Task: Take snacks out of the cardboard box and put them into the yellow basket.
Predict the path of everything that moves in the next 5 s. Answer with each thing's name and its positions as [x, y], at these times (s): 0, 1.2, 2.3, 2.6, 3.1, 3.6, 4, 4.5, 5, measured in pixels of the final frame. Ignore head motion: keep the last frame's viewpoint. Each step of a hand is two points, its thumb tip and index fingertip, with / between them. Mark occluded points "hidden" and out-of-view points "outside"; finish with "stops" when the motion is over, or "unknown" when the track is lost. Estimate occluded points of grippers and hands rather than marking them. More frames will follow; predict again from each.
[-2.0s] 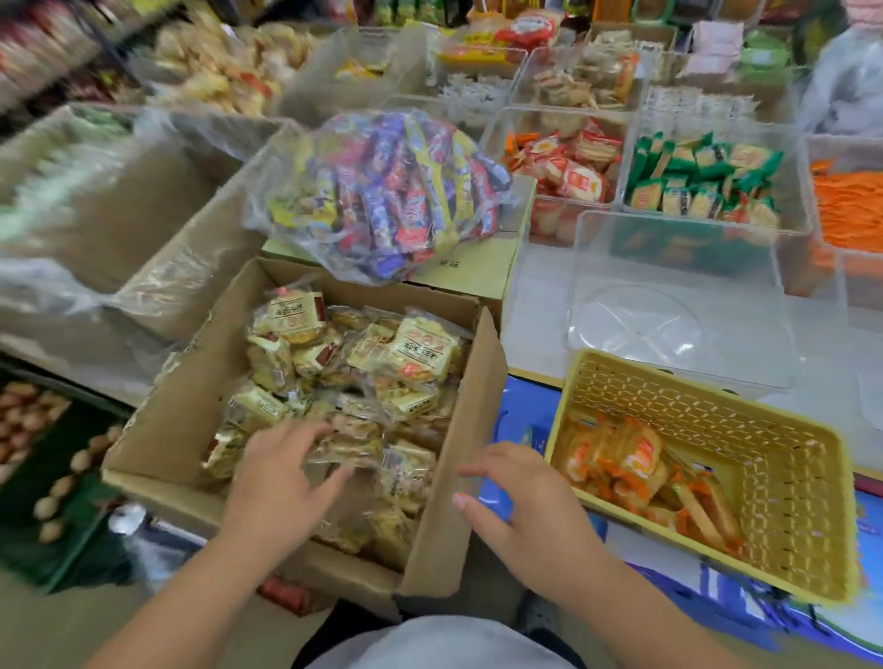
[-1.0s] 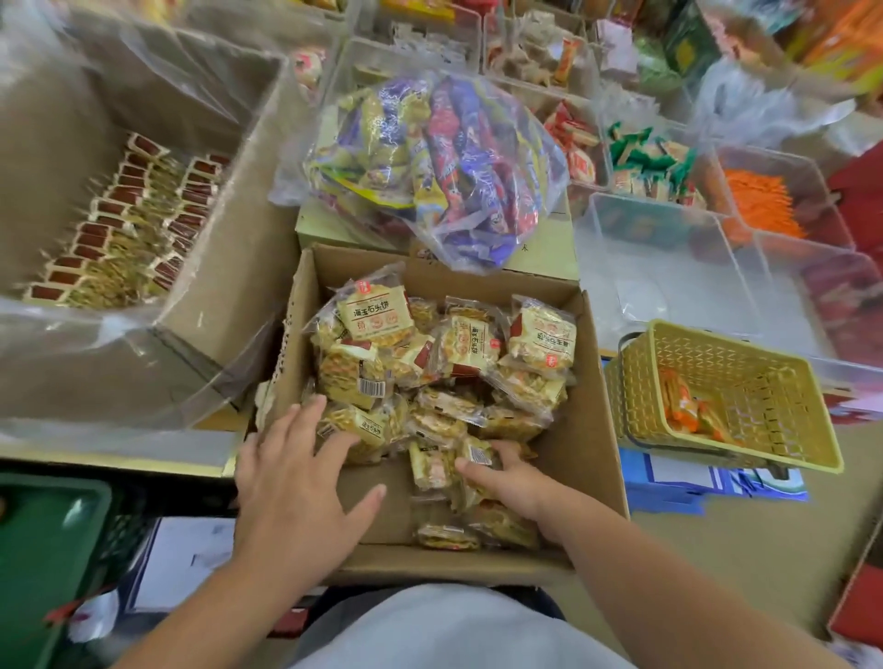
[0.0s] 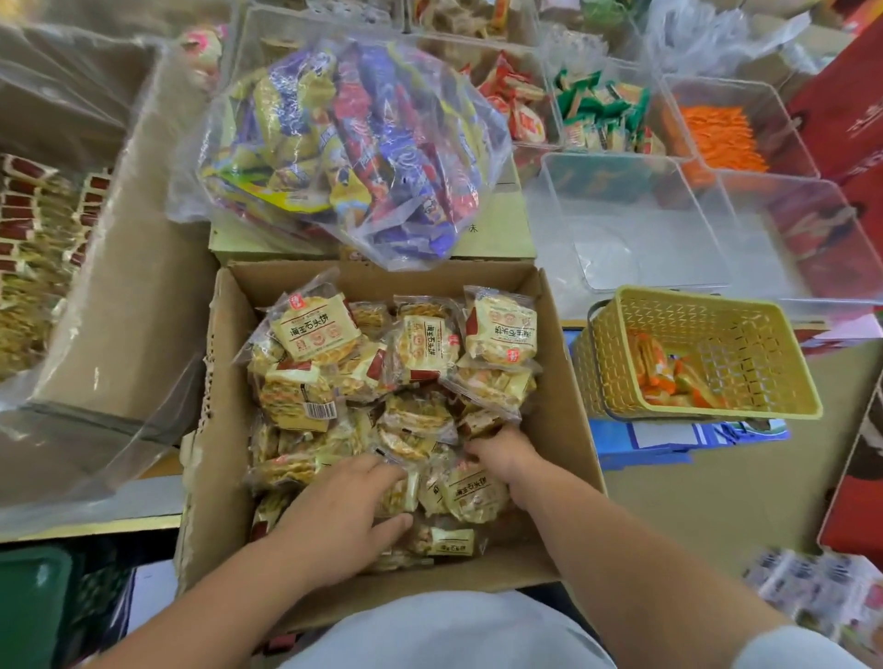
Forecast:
bunch of orange snack packets: hidden [459, 459] [412, 434] [401, 435] [504, 471] [574, 464] [577, 434] [552, 365] [507, 382]
cream cracker packet: [501, 328] [501, 328] [501, 328] [501, 328] [501, 328] [501, 328] [501, 328] [495, 344] [497, 434]
cream cracker packet: [462, 490] [411, 479] [393, 514] [394, 518] [385, 520] stops
left hand: [414, 512]/[410, 462] [428, 533]/[415, 470] [413, 546]/[401, 478] [406, 536]/[400, 477] [431, 424]/[418, 406] [434, 423]/[422, 395] [427, 432]/[412, 400] [418, 436]/[412, 410] [414, 416]/[403, 412]
right hand: [460, 443]/[474, 432] [437, 426]/[428, 440] [399, 394]/[383, 409] [394, 396]/[392, 406] [493, 429]/[479, 432] [550, 418]/[545, 399] [548, 404]/[539, 366] [516, 331]/[542, 349] [461, 343]/[475, 362]

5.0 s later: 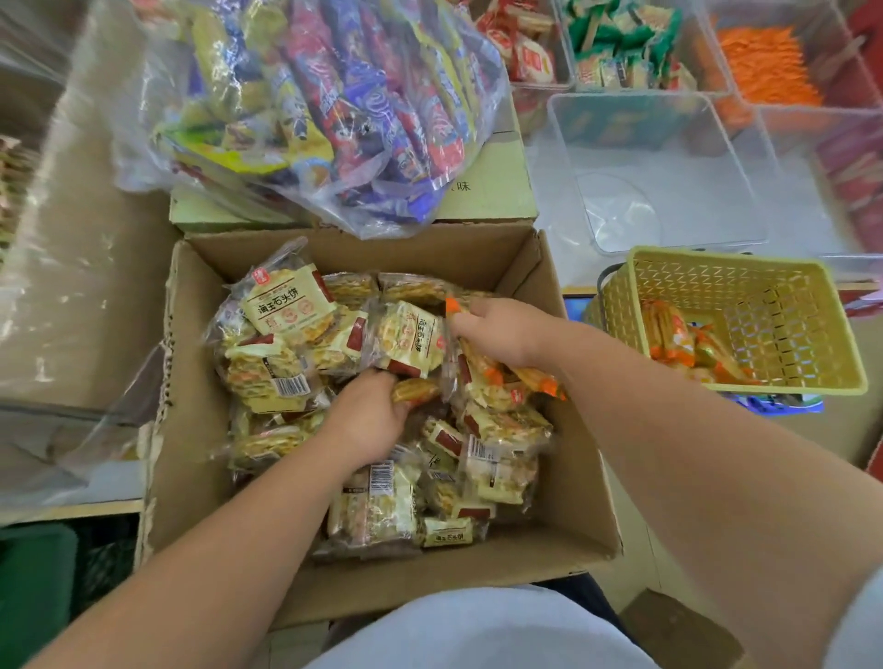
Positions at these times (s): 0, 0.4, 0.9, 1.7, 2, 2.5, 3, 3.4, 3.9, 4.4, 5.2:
bunch of orange snack packets: [497, 361] [496, 491] [463, 400] [456, 399] [469, 405] [448, 411] [440, 416] [445, 417] [521, 442] [565, 472] [673, 384]
pair of orange snack packets: [414, 392] [407, 355] [386, 309] [412, 388] [434, 393] [416, 405] [411, 410] [404, 423] [415, 415] [425, 422] [434, 419]
cream cracker packet: [287, 305] [287, 305] [258, 275] [273, 308] stops
cream cracker packet: [410, 338] [410, 300] [389, 255] [415, 318] [415, 318] [415, 348] [412, 353] [399, 353] [423, 349] stops
cream cracker packet: [494, 414] [520, 533] [512, 511] stops
left hand: [404, 395]/[395, 391] [396, 362]/[393, 352] [373, 322]/[374, 310] [401, 408]/[397, 394] [421, 411]/[408, 394] [413, 419]/[394, 394] [395, 427]/[390, 407] [373, 430]/[383, 405] [411, 423]/[407, 388] [425, 435]/[421, 401] [473, 453]/[450, 431]
right hand: [450, 317]/[468, 337] [449, 461]/[461, 458] [419, 386]/[445, 377] [439, 409]/[469, 403] [456, 422]/[476, 404] [436, 421]/[456, 390] [435, 431]/[463, 407] [441, 428]/[443, 402] [509, 401]/[483, 385] [561, 427]/[534, 397] [683, 342]/[626, 322]

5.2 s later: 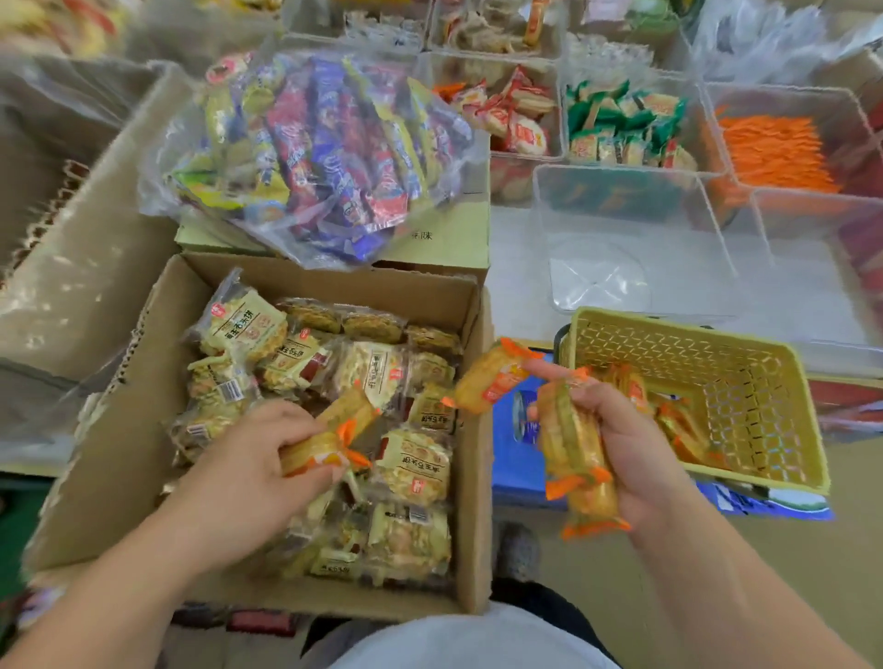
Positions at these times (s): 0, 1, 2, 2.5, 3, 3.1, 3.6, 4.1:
bunch of orange snack packets: [566, 439] [686, 406] [698, 418] [698, 418] hidden hidden hidden hidden
pair of orange snack packets: [331, 435] [623, 396] [614, 398] [614, 398] hidden hidden hidden hidden
cream cracker packet: [370, 372] [370, 372] [370, 372] [327, 379] [213, 397] [213, 397] [213, 397] hidden
left hand: [346, 470]/[336, 447] [656, 413]/[627, 382] [268, 480]/[219, 441] [202, 488]/[177, 439] [196, 492]/[179, 448] [197, 492]/[180, 451] [188, 482]/[175, 450] [289, 459]/[302, 409]
right hand: [566, 396]/[524, 370] [688, 408]/[689, 364] [415, 475]/[408, 431] [328, 404]/[362, 328] [279, 362]/[352, 336] [276, 351]/[345, 337] [262, 396]/[307, 362] [275, 524]/[288, 490]

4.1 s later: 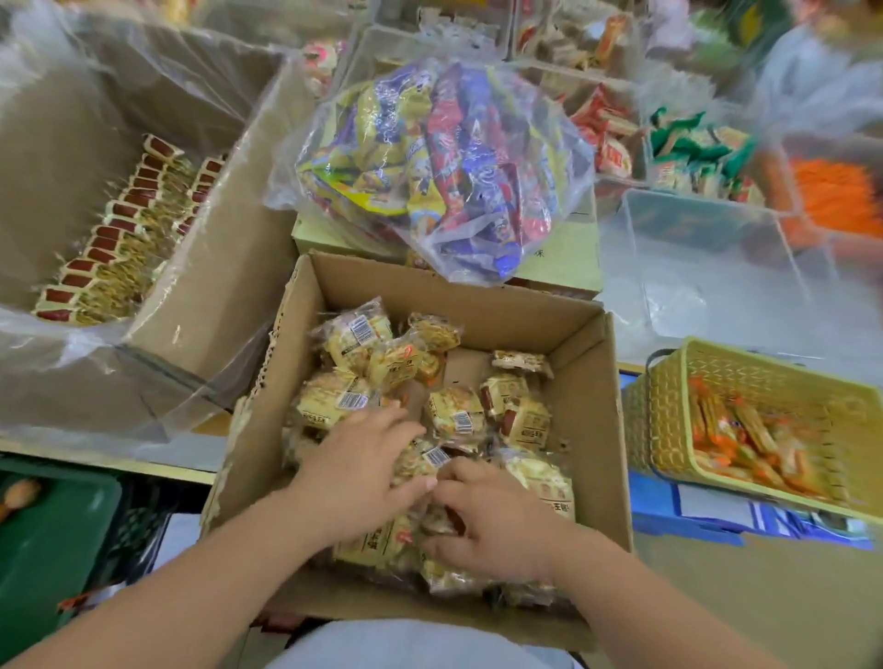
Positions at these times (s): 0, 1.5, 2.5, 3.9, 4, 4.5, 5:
pair of orange snack packets: hidden [345, 380] [345, 380] [371, 395] [371, 392] [374, 398] [379, 380]
left hand: [439, 475]/[428, 421] [414, 422]/[359, 387] [452, 496]/[450, 422] [380, 424]/[372, 387] [379, 422]/[373, 387] [385, 416]/[354, 389] [393, 399]/[369, 391]
right hand: [425, 540]/[422, 503] [447, 395]/[441, 380] [351, 397]/[353, 389] [416, 413]/[421, 354] [410, 384]/[422, 345] [408, 391]/[428, 360] [407, 379]/[408, 364]

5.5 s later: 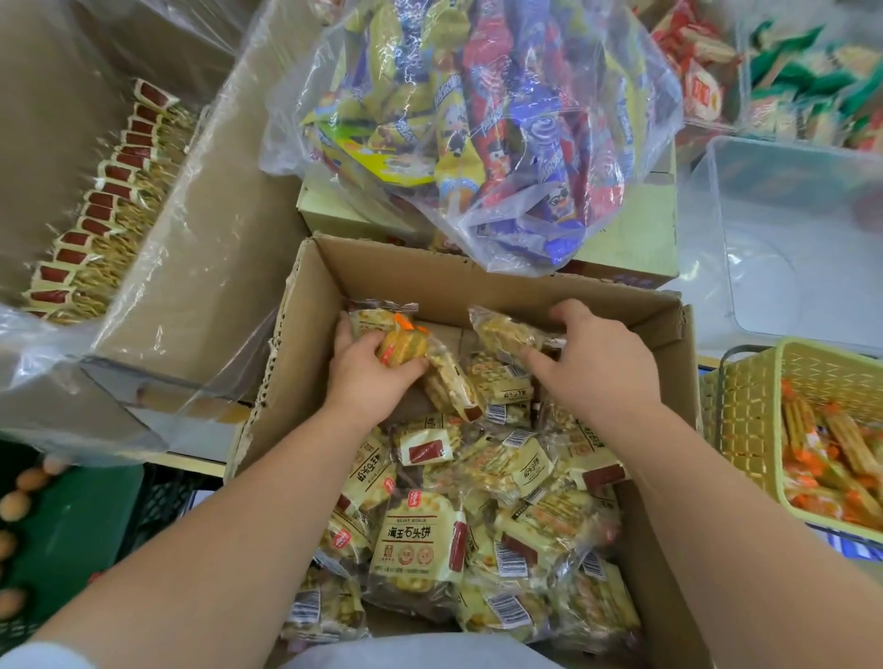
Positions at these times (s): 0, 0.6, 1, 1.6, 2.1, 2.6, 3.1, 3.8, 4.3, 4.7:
pair of orange snack packets: [403, 343] [380, 341] [407, 332] [400, 351] [403, 347] [450, 415] [741, 523] [834, 431] [815, 443] [815, 443]
orange snack packet: hidden hidden hidden hidden [442, 370] [546, 419] [760, 508] outside outside outside
left hand: [426, 359]/[389, 340] [397, 328]/[396, 320] [423, 354]/[396, 330] [409, 371]/[375, 354] [416, 374]/[387, 345] [484, 430]/[461, 382] [811, 535]/[758, 485] outside/[826, 384] [843, 536]/[817, 492] [580, 612]/[474, 482]
right hand: [522, 339]/[549, 314] [493, 359]/[480, 340] [499, 349]/[503, 337] [448, 406]/[444, 345] [443, 388]/[432, 350] [554, 417]/[552, 368] [799, 542]/[771, 469] outside outside [760, 629]/[719, 516]

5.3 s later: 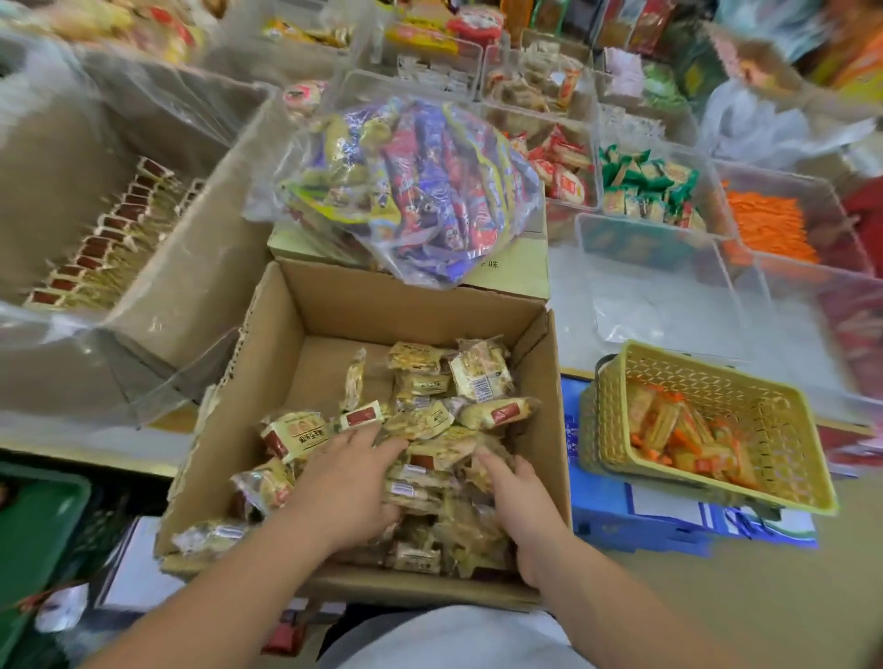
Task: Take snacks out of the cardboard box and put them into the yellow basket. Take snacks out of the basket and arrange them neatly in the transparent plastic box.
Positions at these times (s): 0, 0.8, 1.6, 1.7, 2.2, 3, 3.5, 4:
bunch of cream cracker packets: [379, 483] [295, 421] [353, 461] [374, 459] [442, 435] [661, 407] [665, 371] [637, 357]
cream cracker packet: hidden [416, 422] [403, 390] [422, 389] [562, 398] [688, 364] [711, 307] [620, 329]
left hand: [402, 505]/[407, 429] [292, 412]/[291, 398] [350, 423]/[368, 395] [375, 417]/[383, 391] [436, 399]/[426, 377] [676, 375]/[619, 346] [668, 349]/[628, 323] [632, 332]/[607, 323]
right hand: [481, 439]/[509, 454] [411, 405]/[420, 417] [415, 410]/[434, 368] [434, 399]/[445, 373] [604, 388]/[585, 373] [699, 368]/[671, 347] [712, 315]/[713, 296] [637, 324]/[617, 320]

